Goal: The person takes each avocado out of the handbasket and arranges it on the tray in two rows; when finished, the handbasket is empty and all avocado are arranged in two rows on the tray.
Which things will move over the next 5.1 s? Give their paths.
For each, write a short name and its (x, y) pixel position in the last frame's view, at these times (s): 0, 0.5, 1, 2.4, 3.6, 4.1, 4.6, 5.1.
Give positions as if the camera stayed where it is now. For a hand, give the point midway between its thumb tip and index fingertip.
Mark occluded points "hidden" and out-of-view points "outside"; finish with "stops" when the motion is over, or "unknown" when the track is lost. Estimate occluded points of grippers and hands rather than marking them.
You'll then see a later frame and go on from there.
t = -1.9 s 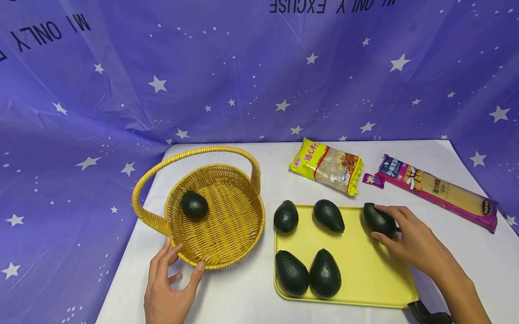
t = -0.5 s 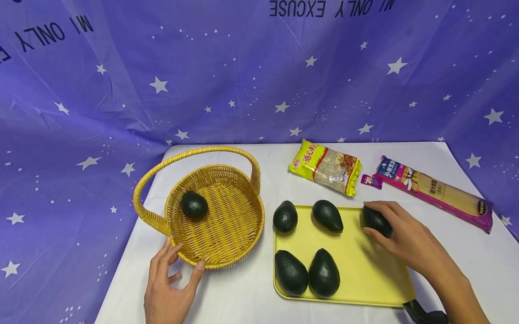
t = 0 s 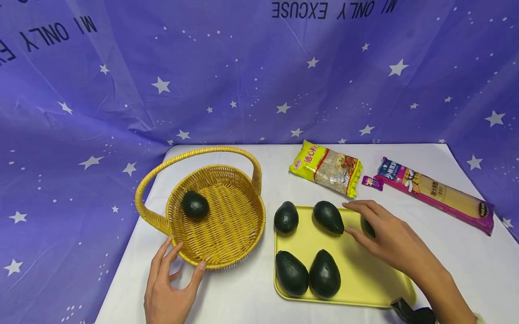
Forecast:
right hand: (346, 220) (325, 224) (303, 224) (255, 228) (230, 228) (224, 224) (212, 217) (204, 210)

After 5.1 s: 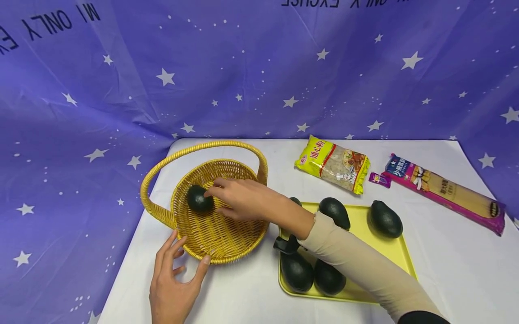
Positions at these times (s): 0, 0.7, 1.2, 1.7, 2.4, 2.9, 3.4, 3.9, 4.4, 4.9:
right hand: (209, 205) (194, 204) (191, 202) (189, 203) (188, 207) (189, 208) (191, 206) (191, 203) (193, 201) (200, 202)

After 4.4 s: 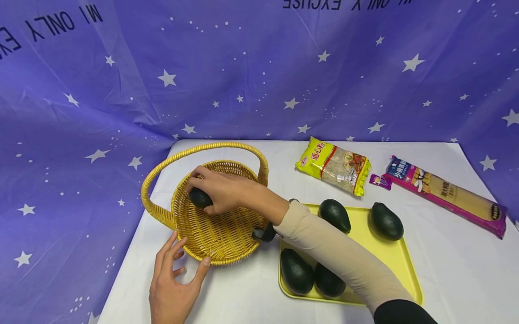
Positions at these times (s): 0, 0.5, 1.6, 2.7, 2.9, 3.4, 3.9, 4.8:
dark green avocado: (203, 195) (210, 195) (236, 200) (259, 206) (265, 207) (276, 209) (294, 213) (320, 219)
right hand: (193, 202) (201, 203) (228, 211) (251, 219) (256, 220) (267, 223) (287, 226) (314, 230)

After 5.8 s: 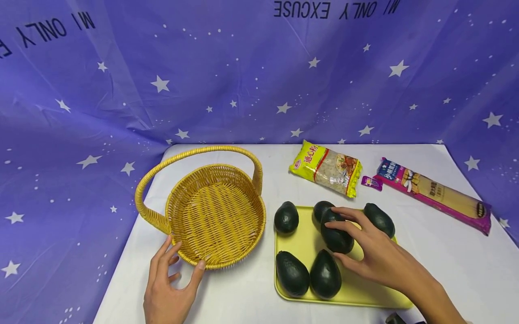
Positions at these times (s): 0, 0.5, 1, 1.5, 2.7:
dark green avocado: (337, 231) (347, 239) (356, 245) (361, 255) (384, 272)
right hand: (328, 242) (337, 248) (347, 256) (353, 267) (373, 284)

